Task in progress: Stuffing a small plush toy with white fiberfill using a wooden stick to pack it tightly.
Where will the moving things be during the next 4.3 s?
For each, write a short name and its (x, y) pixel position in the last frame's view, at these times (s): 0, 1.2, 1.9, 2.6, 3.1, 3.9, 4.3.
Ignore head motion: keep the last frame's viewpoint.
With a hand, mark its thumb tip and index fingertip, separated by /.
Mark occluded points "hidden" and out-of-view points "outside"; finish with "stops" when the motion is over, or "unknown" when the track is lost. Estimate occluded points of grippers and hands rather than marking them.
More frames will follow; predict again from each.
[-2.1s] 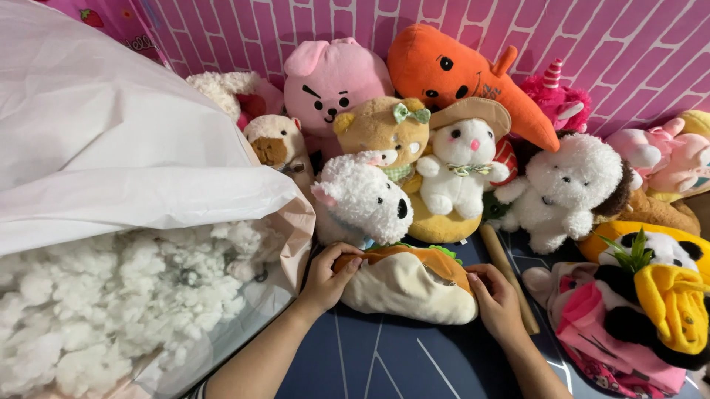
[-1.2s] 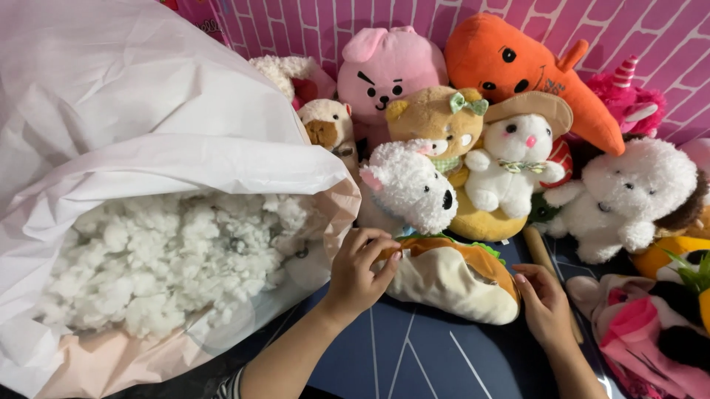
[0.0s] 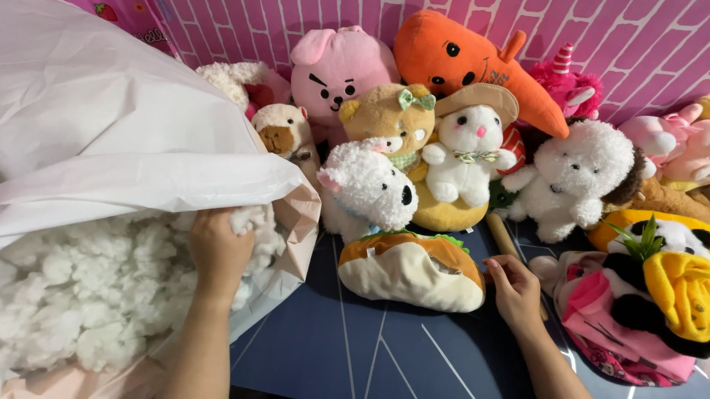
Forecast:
large clump of white fiberfill: (253, 231) (257, 249) (353, 277) (472, 237) (465, 228) (491, 243) (491, 243)
left hand: (236, 228)/(238, 204) (248, 250)/(261, 214) (376, 301)/(368, 288) (473, 253)/(492, 248) (451, 251)/(487, 240) (403, 243)/(403, 212) (256, 219)/(265, 217)
right hand: (493, 261)/(486, 266) (506, 257)/(497, 265) (516, 257)/(506, 265) (552, 257)/(542, 275) (550, 259)/(543, 278) (568, 264)/(558, 276) (523, 259)/(551, 234)

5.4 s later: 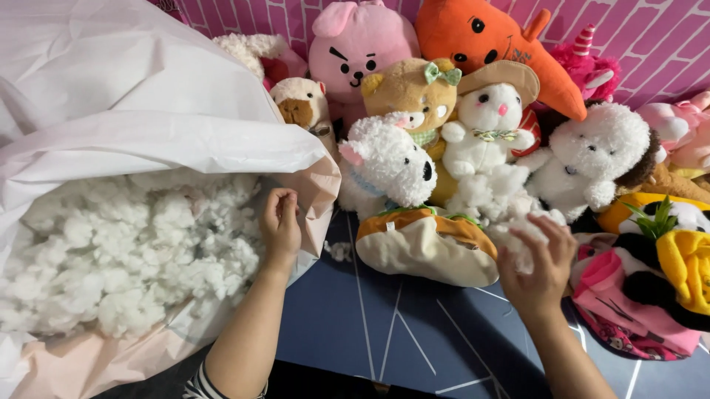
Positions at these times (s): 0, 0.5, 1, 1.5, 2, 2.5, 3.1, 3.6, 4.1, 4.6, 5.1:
sandwich-shaped plush toy: (426, 247) (426, 247) (426, 247) (426, 247) (426, 247) (426, 247) (426, 247) (440, 248) (440, 257) (439, 250) (442, 249)
large clump of white fiberfill: (508, 213) (508, 213) (508, 213) (514, 210) (517, 220) (520, 228) (527, 225) (526, 227) (547, 229) (545, 223) (530, 230)
small tuft of white fiberfill: (338, 250) (335, 249) (397, 300) hidden hidden hidden hidden hidden hidden hidden hidden
left hand: (291, 196)/(298, 199) (289, 196)/(293, 205) (292, 199)/(297, 204) (298, 200)/(302, 205) (300, 200)/(305, 201) (299, 200)/(304, 201) (354, 219)/(358, 220) (398, 252)/(395, 226) (397, 258)/(395, 228) (398, 253)/(392, 226) (398, 251)/(392, 224)
right hand: (508, 242)/(512, 233) (326, 304)/(325, 255) (400, 352)/(395, 309) (522, 234)/(533, 211) (503, 225)/(512, 225) (538, 200)/(547, 180) (533, 212)/(544, 199) (540, 230)/(565, 218) (601, 229)/(609, 210) (587, 229)/(591, 225) (513, 240)/(533, 218)

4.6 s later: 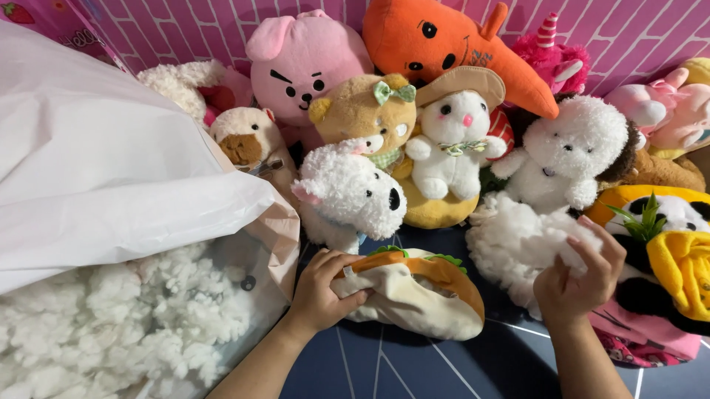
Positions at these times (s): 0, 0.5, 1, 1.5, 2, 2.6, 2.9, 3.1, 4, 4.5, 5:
sandwich-shaped plush toy: (409, 294) (410, 290) (409, 292) (410, 291) (404, 279) (409, 280) (400, 279) stops
large clump of white fiberfill: (524, 244) (510, 241) (517, 242) (519, 254) (518, 253) (508, 242) (520, 252) stops
small wad of white fiberfill: hidden hidden hidden hidden hidden (514, 259) (432, 268) (427, 274) (423, 264) (431, 262) (439, 260)
left hand: (370, 291)/(362, 258) (369, 288)/(362, 257) (367, 289)/(361, 256) (369, 288)/(361, 257) (367, 277)/(360, 255) (377, 286)/(360, 251) (375, 285)/(364, 256) (373, 281)/(363, 256) (369, 277)/(361, 256) stops
right hand: (569, 245)/(573, 241) (495, 251)/(513, 226) (544, 251)/(551, 238) (497, 273)/(503, 254) (483, 276)/(467, 258) (522, 255)/(522, 248) (441, 287)/(435, 263) (425, 292)/(429, 291) (410, 325)/(417, 282) (423, 308)/(453, 307) (416, 304)/(430, 282)

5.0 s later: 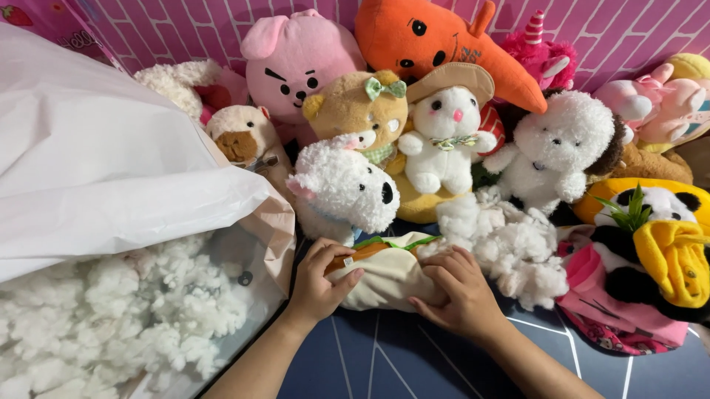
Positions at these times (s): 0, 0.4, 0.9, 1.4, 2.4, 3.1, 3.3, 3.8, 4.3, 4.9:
sandwich-shaped plush toy: (388, 274) (388, 275) (389, 276) (395, 276) (393, 278) (398, 276) (397, 277) (394, 283) (411, 288) (407, 284)
large clump of white fiberfill: (508, 244) (508, 244) (508, 244) (508, 244) (508, 244) (508, 244) (508, 244) (508, 244) (493, 243) (515, 240)
left hand: (360, 270)/(353, 253) (348, 260)/(346, 251) (354, 267)/(351, 254) (355, 267)/(353, 255) (355, 269)/(355, 259) (367, 284)/(360, 246) (375, 300)/(363, 245) (373, 292)/(365, 249) (371, 282)/(363, 250) (359, 273)/(359, 251)
right hand: (408, 297)/(422, 275) (412, 292)/(416, 260) (404, 313)/(407, 257) (450, 277)/(446, 266) (410, 313)/(430, 290) (436, 296)/(439, 267) (423, 298)/(443, 290) (423, 291)/(437, 288) (510, 228)/(518, 222) (467, 241)/(464, 206)

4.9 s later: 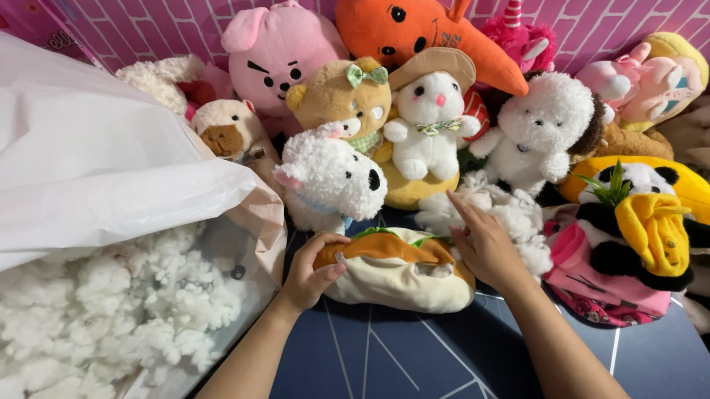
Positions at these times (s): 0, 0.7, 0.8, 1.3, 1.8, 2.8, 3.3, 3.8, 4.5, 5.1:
small wad of white fiberfill: hidden hidden (508, 236) (415, 266) (428, 259) hidden hidden hidden hidden hidden
left hand: (349, 261)/(349, 241) (349, 260)/(348, 241) (350, 261)/(344, 232) (381, 309)/(380, 276) (365, 295)/(381, 258) (372, 294)/(381, 270) (366, 284)/(347, 229) (366, 284)/(350, 233) (364, 283)/(349, 235) (364, 285)/(354, 240)
right hand: (454, 226)/(450, 192) (473, 214)/(477, 218) (491, 224)/(495, 234) (434, 273)/(422, 272) (420, 277)/(432, 243) (381, 328)/(412, 306) (408, 294)/(426, 274) (412, 277)/(426, 285) (439, 253)/(444, 224) (401, 294)/(391, 264)

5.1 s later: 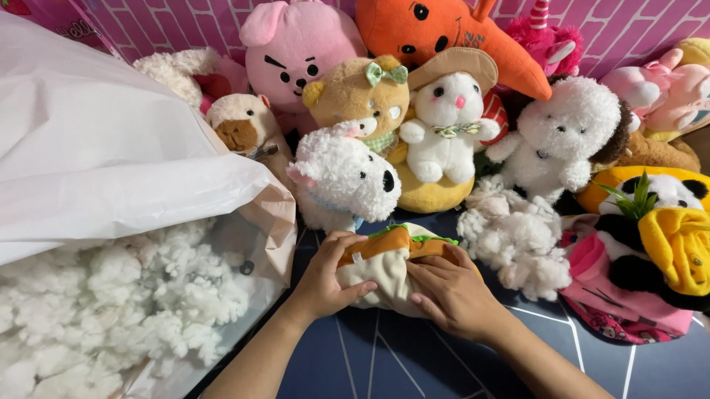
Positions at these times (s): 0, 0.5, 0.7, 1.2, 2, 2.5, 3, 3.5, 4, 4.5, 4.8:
large clump of white fiberfill: (515, 236) (515, 236) (522, 224) (549, 206) (509, 233) stops
wooden stick: hidden hidden hidden hidden (514, 218) (496, 221) (508, 187) (505, 277) (441, 283) (469, 262) (450, 264)
left hand: (374, 286)/(366, 240) (368, 276)/(362, 241) (369, 275)/(362, 241) (367, 276)/(362, 243) (369, 276)/(362, 245) (367, 276)/(363, 244) (368, 277)/(359, 236) (367, 275)/(359, 239) (377, 303)/(369, 240) (377, 290)/(369, 237) (377, 300)/(377, 240)
right hand: (413, 297)/(403, 266) (480, 239)/(473, 250) (470, 241)/(470, 244) (493, 234)/(504, 211) (502, 226)/(528, 210) (489, 227)/(505, 208) (521, 234)/(508, 209) (537, 288)/(526, 273) (433, 293)/(427, 278) (494, 261)/(495, 253) (448, 266)/(452, 255)

